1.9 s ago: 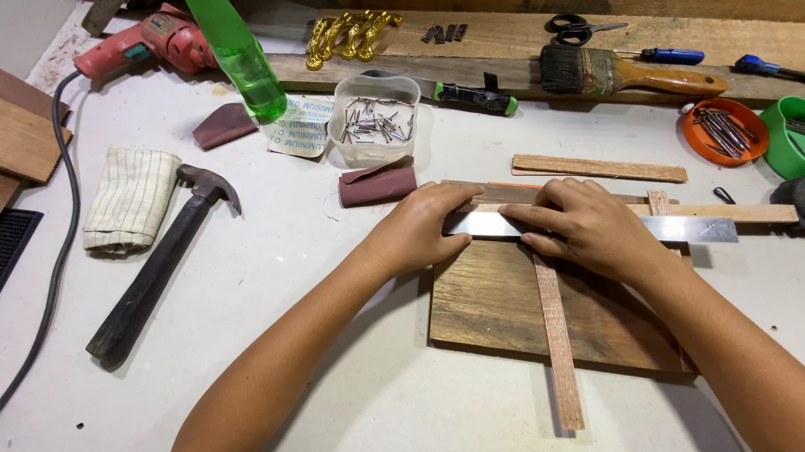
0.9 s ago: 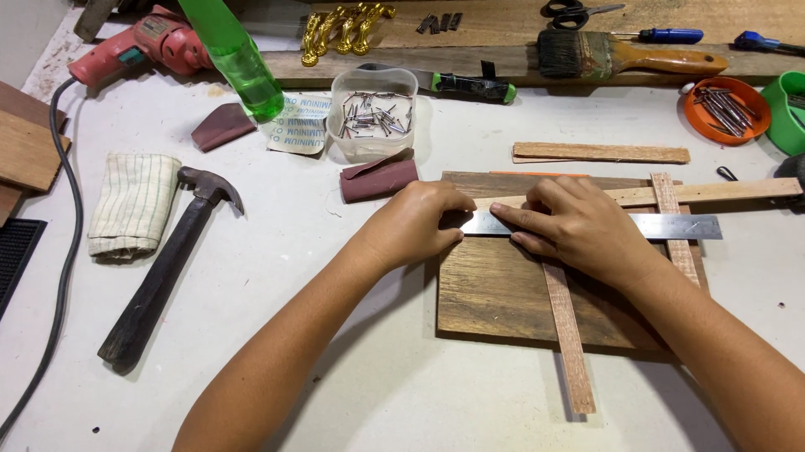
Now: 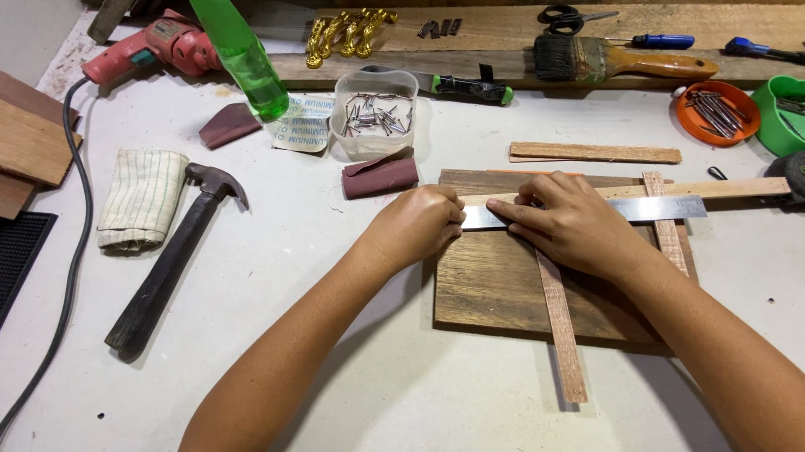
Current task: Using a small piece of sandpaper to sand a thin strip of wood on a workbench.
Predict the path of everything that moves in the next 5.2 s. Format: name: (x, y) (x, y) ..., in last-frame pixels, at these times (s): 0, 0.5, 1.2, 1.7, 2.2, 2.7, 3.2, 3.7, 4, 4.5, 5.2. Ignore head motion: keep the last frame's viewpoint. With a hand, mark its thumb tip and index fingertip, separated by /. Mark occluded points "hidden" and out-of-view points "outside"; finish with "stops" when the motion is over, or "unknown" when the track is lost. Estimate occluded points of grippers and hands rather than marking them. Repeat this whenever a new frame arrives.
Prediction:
steel ruler: (563, 213) (561, 212) (563, 217) (559, 217) (561, 226) (478, 221) (478, 221) (478, 221) (478, 221) (578, 224) (540, 221)
black tape measure: (787, 176) (787, 176) (787, 176) (787, 176) (787, 176) (787, 176) (790, 188) outside (801, 219) outside outside
left hand: (461, 232)/(463, 221) (455, 233)/(451, 225) (450, 233)/(456, 218) (463, 234)/(460, 215) (589, 229)/(593, 212) (765, 212)/(799, 181) (804, 199)/outside (767, 172)/(793, 156) (731, 163)/(748, 144) (609, 210)/(635, 189) (538, 235)/(556, 210)
right hand: (510, 235)/(488, 207) (511, 234)/(487, 209) (509, 236)/(488, 210) (513, 239)/(500, 202) (693, 229)/(684, 197) outside outside outside outside (665, 231)/(657, 211) (648, 252)/(626, 192)

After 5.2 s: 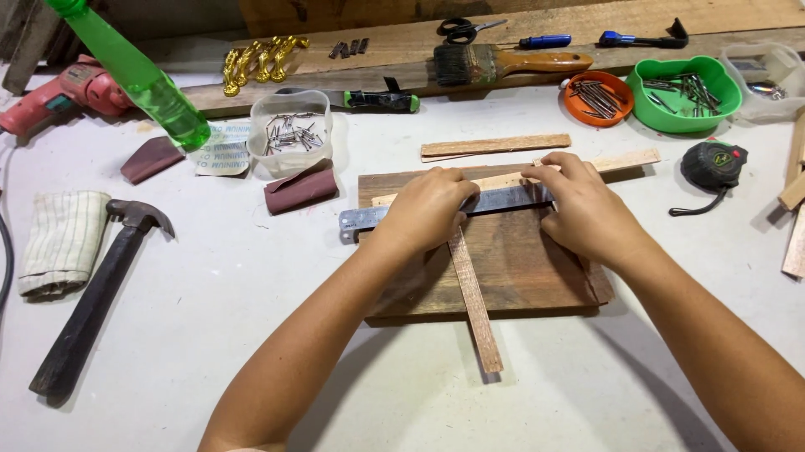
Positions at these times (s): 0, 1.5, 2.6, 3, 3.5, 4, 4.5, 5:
steel ruler: (459, 207) (457, 202) (449, 205) (451, 201) (452, 196) (451, 191) (459, 190) (458, 187)
orange pencil: hidden hidden (475, 181) (460, 182) (433, 188) (426, 181) (440, 159) (437, 159)
left hand: (458, 220)/(470, 195) (401, 172)/(414, 156) (415, 230)/(414, 183) (380, 237)/(377, 188) (373, 224)/(366, 201) stops
right hand: (553, 221)/(526, 170) (448, 173)/(446, 165) (446, 183)/(441, 182) (449, 219)/(441, 190) (419, 216)/(415, 192) (416, 218)/(407, 187) (403, 183)/(413, 184) (400, 180)/(416, 185)

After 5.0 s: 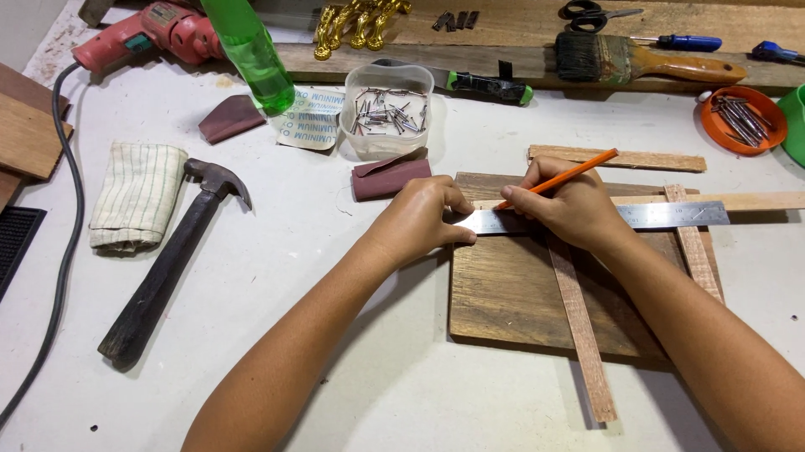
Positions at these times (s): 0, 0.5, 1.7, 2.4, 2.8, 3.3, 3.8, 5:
steel ruler: (581, 218) (583, 218) (491, 167) (474, 222) (478, 226) stops
orange pencil: (557, 180) (557, 182) (547, 173) (559, 204) (550, 207) (570, 185) (556, 170) (546, 160)
left hand: (476, 242)/(470, 215) (476, 243)/(471, 213) (474, 115)/(486, 123) (474, 192)/(465, 145) (482, 196)/(481, 175) (485, 207)/(482, 176) stops
right hand: (505, 196)/(520, 203) (505, 197)/(522, 204) (502, 171)/(484, 149) (521, 217)/(522, 194) (515, 215)/(523, 197) (547, 171)/(513, 165) (510, 190)/(518, 196) (504, 177)/(515, 188)

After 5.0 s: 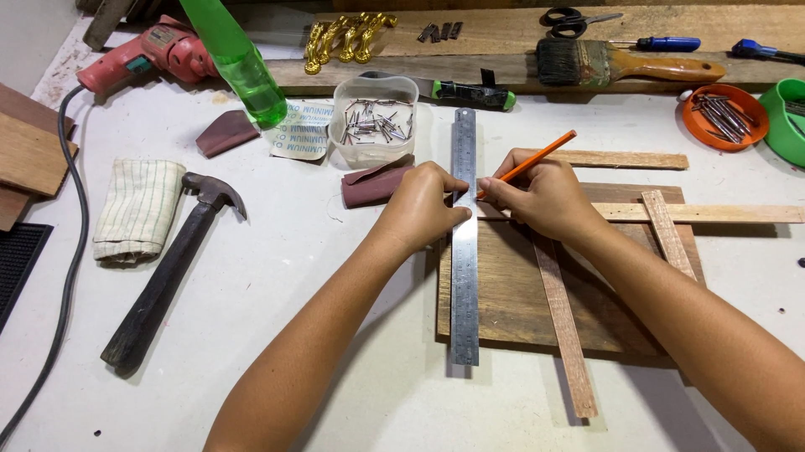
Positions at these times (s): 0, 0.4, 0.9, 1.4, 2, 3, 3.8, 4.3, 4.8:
steel ruler: (464, 234) (464, 233) (454, 241) (454, 241) (454, 241) (452, 230) (452, 162) (518, 148) (526, 153)
orange pencil: (527, 164) (542, 147) (399, 200) (300, 219) (316, 209) (289, 229) stops
left hand: (468, 214)/(467, 184) (470, 218)/(462, 171) (349, 238)/(364, 218) (246, 255)/(252, 245) (286, 251)/(283, 230) (427, 292)/(415, 241) (411, 180)/(428, 149) (482, 161)/(499, 139) (500, 181)/(513, 158)
right hand: (484, 183)/(496, 193) (505, 175)/(505, 180) (404, 228)/(387, 210) (300, 228)/(288, 220) (314, 226)/(299, 219) (462, 252)/(428, 236) (507, 180)/(507, 145) (570, 163)/(568, 135) (595, 170)/(590, 151)

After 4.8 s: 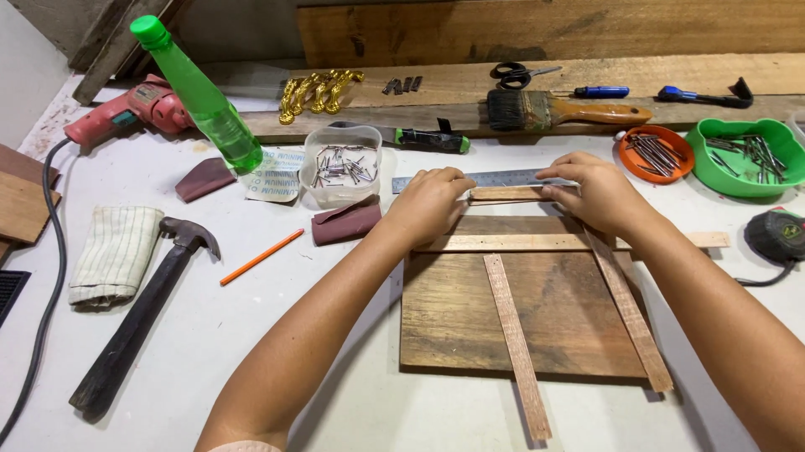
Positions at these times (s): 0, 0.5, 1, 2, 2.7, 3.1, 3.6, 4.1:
long pale wood strip with nail holes: (569, 242) (566, 238) (578, 246) (405, 231) stops
left hand: (462, 205)/(472, 184) (492, 259)/(498, 242) (493, 265)/(512, 237) outside outside outside outside (744, 261)/(715, 245)
right hand: (545, 193)/(540, 177) (542, 274)/(536, 251) (557, 294)/(547, 274) outside outside outside outside (770, 278)/(768, 247)

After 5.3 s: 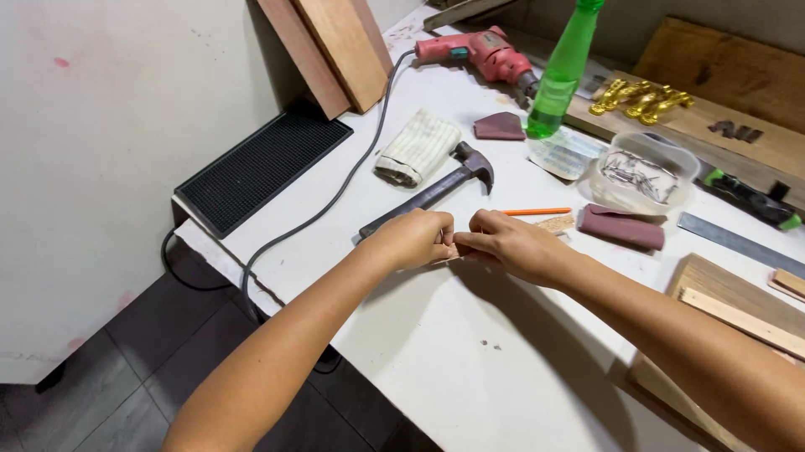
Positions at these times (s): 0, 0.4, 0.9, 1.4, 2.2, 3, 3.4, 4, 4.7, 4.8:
rolled maroon sandpaper: (621, 229) (621, 229) (568, 223) (600, 225) (455, 240) (447, 208) (443, 216) (455, 208) (470, 205) (458, 200)
short thin wood strip: (497, 241) (475, 232) (463, 240) (452, 248) (475, 231) (428, 216) (421, 220) (435, 218) (443, 214) (445, 213)
claw hammer: (430, 193) (430, 193) (430, 193) (430, 193) (430, 193) (413, 180) (405, 175) stops
left hand: (453, 257)/(441, 247) (441, 248)/(428, 238) (537, 233)/(539, 208) (583, 217)/(587, 209) (437, 243)/(435, 226) (419, 223)/(421, 211) (422, 223)/(416, 216) (434, 225)/(424, 217) stops
right hand: (475, 261)/(452, 244) (451, 252)/(439, 234) (554, 232)/(556, 210) (603, 240)/(603, 212) (462, 248)/(449, 232) (464, 219)/(436, 197) (459, 224)/(432, 208) (471, 212)/(444, 194) (483, 199)/(465, 187) (476, 202)/(456, 188)

